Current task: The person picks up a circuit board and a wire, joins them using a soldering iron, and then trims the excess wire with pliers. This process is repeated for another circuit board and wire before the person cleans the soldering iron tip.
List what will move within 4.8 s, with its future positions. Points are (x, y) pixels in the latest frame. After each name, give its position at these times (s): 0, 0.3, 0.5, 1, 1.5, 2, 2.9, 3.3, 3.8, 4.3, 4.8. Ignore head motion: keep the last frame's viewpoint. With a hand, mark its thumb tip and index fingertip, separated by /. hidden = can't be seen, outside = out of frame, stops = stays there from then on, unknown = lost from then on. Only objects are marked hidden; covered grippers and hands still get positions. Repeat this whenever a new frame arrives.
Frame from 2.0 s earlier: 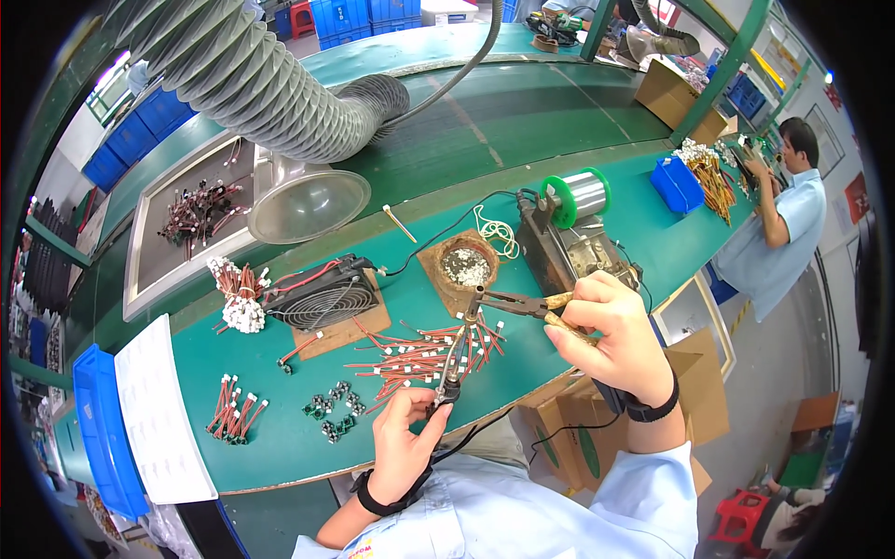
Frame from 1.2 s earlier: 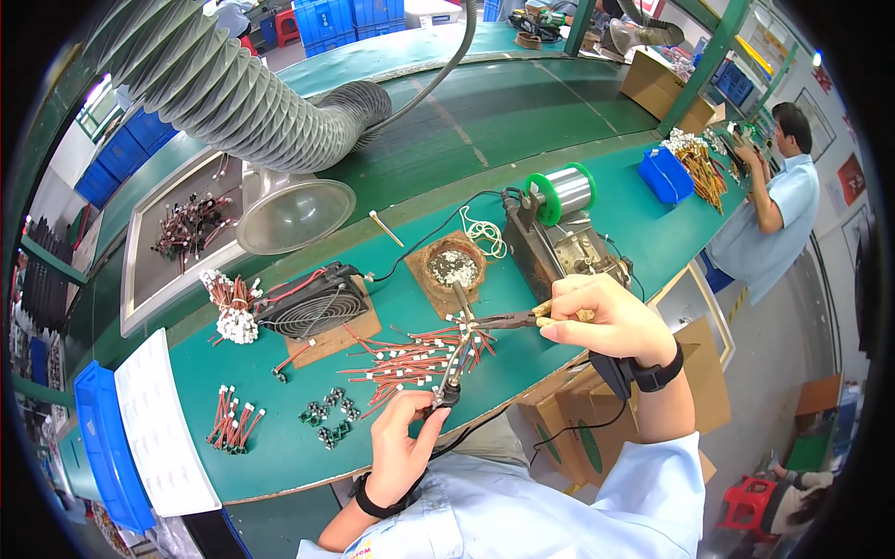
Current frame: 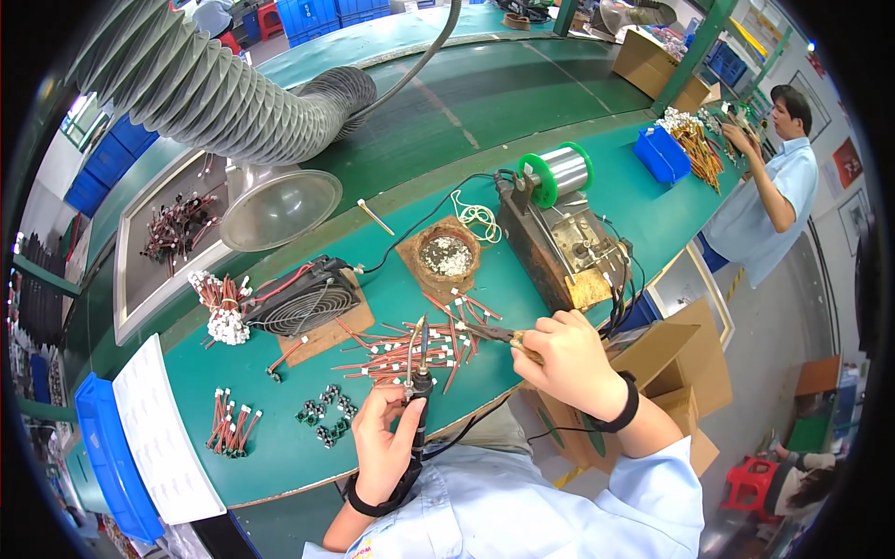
black-handled soldering iron: (420, 386) (422, 385) (422, 386) (419, 386) (417, 389) (447, 390) (464, 392) (467, 394) (447, 396) (442, 400) (435, 409)
yellow-handled long-nose pliers: (515, 338) (523, 337) (516, 339) (532, 346) (511, 336) (555, 330) (556, 322) (550, 325) (552, 327) (583, 358) (560, 344)
metal soldering iron sleeve: (460, 320) (460, 320) (460, 320) (460, 320) (473, 327) (517, 311) (516, 316) (520, 314) (529, 343) (529, 337) (524, 336)
left hand: (417, 403)/(408, 397) (419, 403)/(410, 396) (421, 405)/(410, 398) (421, 402)/(410, 398) (417, 406)/(407, 402) (441, 407)/(431, 399) (458, 408)/(449, 399) (461, 408)/(450, 398) (441, 412)/(433, 404) (434, 416)/(425, 410) (430, 425)/(420, 420)
right hand: (522, 358)/(536, 355) (531, 354)/(548, 352) (522, 355)/(537, 351) (539, 364)/(555, 360) (517, 353)/(531, 351) (574, 336)/(589, 346) (602, 318)/(618, 321) (600, 320)/(611, 317) (576, 332)/(559, 314) (588, 374)/(600, 372) (558, 361)/(575, 368)

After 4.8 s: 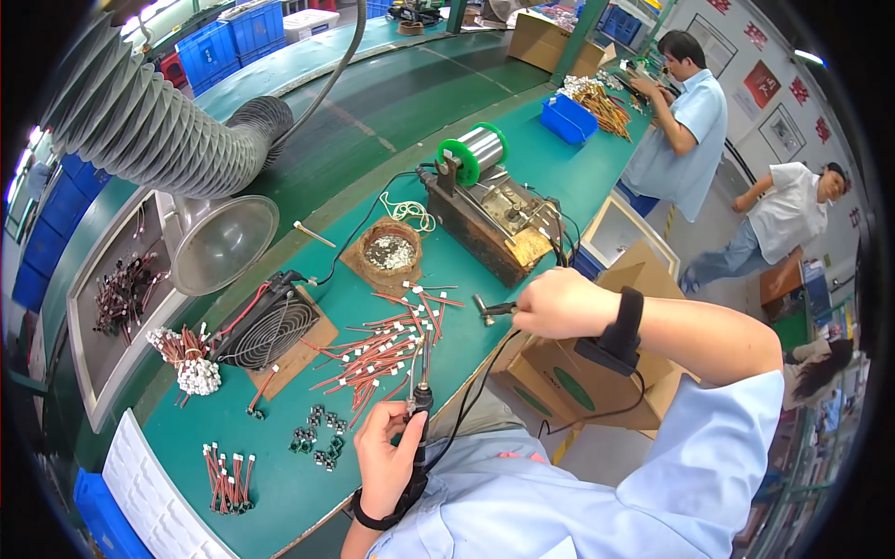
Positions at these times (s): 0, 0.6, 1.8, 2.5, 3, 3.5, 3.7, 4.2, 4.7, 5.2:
black-handled soldering iron: (421, 400) (429, 393) (448, 388) (457, 390) (457, 387) (461, 389) (464, 390) (458, 386) (456, 388) (462, 395)
yellow-handled long-nose pliers: (519, 306) (529, 305) (525, 297) (530, 322) (526, 325) (532, 303) (529, 310) (510, 336) (509, 348) (507, 354)
metal soldering iron sleeve: (482, 309) (485, 294) (472, 298) (484, 317) (481, 319) (485, 316) (481, 335) (467, 335) (464, 349) (459, 354)
left hand: (422, 416)/(410, 415) (427, 412)/(417, 408) (442, 406)/(434, 399) (452, 406)/(445, 402) (452, 404)/(443, 401) (455, 406)/(447, 401) (456, 407)/(449, 402) (452, 403)/(444, 399) (451, 404)/(444, 400) (455, 410)/(457, 402)
right hand: (521, 322)/(540, 325) (537, 327)/(550, 325) (546, 317)/(569, 305) (547, 338)/(574, 322) (546, 340)/(566, 322) (548, 324)/(562, 317) (547, 331)/(563, 320) (532, 352)/(547, 339) (538, 358)/(547, 347) (527, 369)/(541, 354)

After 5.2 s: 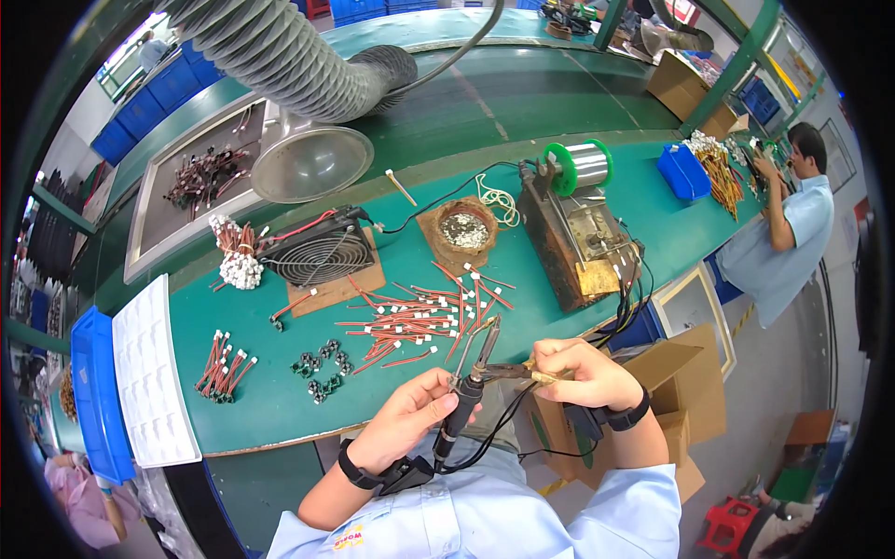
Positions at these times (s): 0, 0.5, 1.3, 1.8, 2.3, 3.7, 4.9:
black-handled soldering iron: (468, 390) (454, 407) (416, 419) (441, 390) (420, 401) (436, 398) (444, 409)
yellow-handled long-nose pliers: (530, 372) (522, 393) (476, 395) hidden hidden (493, 379) (508, 385)
metal soldering iron sleeve: (485, 351) (475, 373) (425, 378) hidden hidden (446, 360) (457, 368)
left hand: (455, 400)/(462, 394) (457, 422)/(451, 399) (406, 435)/(430, 419) (436, 404)/(443, 398) (410, 409)/(429, 406) (432, 420)/(439, 403) (426, 416)/(446, 409)
right hand: (541, 395)/(562, 386) (531, 422)/(553, 411) (492, 423)/(512, 409) (538, 374)/(524, 356) (527, 348)/(517, 326) (505, 404)/(534, 404) (521, 406)/(543, 397)

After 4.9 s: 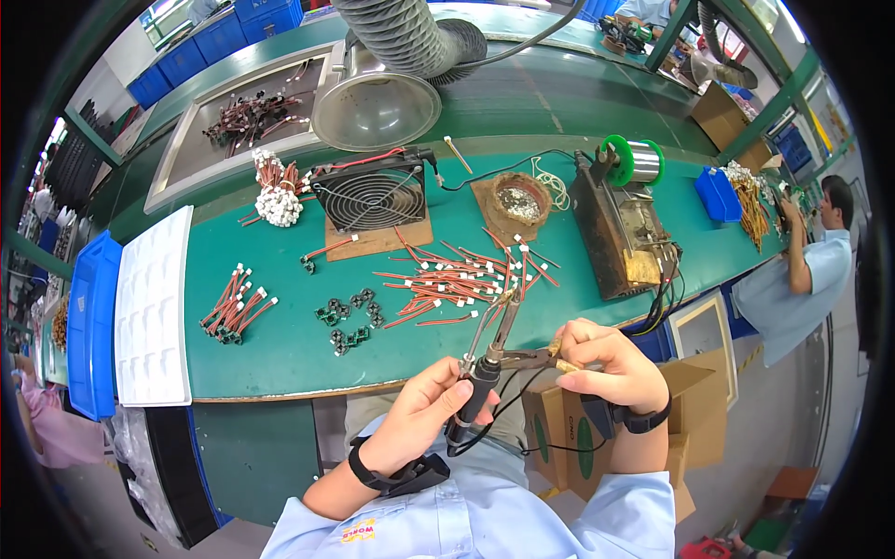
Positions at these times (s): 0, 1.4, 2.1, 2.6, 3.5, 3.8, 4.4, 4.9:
black-handled soldering iron: (484, 375) (480, 373) (507, 377) (481, 353) (479, 359) (471, 379) (480, 383) (470, 370)
left hand: (466, 378)/(484, 377) (476, 379)/(470, 365) (480, 377)/(500, 381) (492, 359)/(476, 354) (479, 380)/(480, 367) (450, 390)/(483, 391) (468, 391)/(486, 389) (461, 378)/(472, 377)
right hand: (562, 382)/(583, 376) (559, 386)/(582, 382) (577, 379)/(594, 367) (580, 334)/(574, 320) (559, 383)/(584, 370) (555, 389)/(579, 380) stops

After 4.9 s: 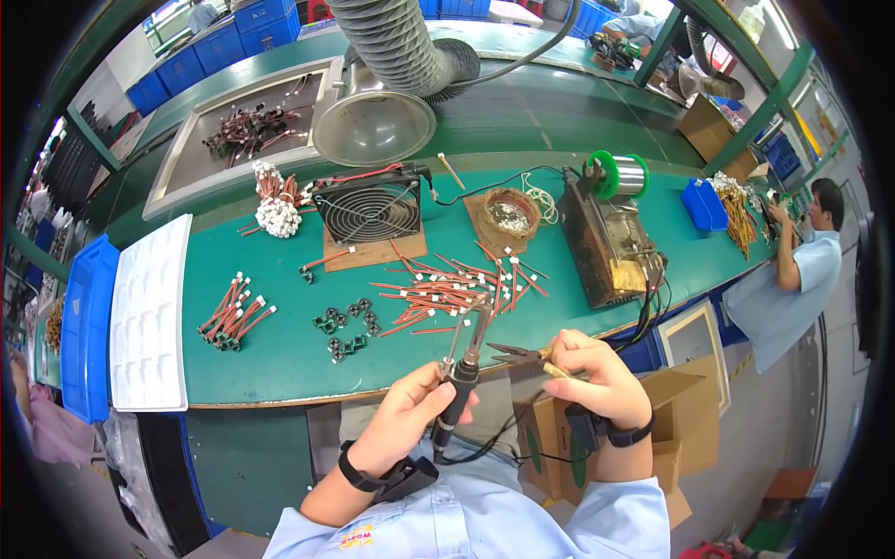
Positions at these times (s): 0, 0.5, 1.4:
black-handled soldering iron: (463, 376) (475, 392) (479, 389)
metal soldering iron sleeve: (478, 335) (492, 351) (497, 347)
left hand: (455, 384)/(465, 384) (455, 395)/(479, 406) (464, 395)/(483, 401)

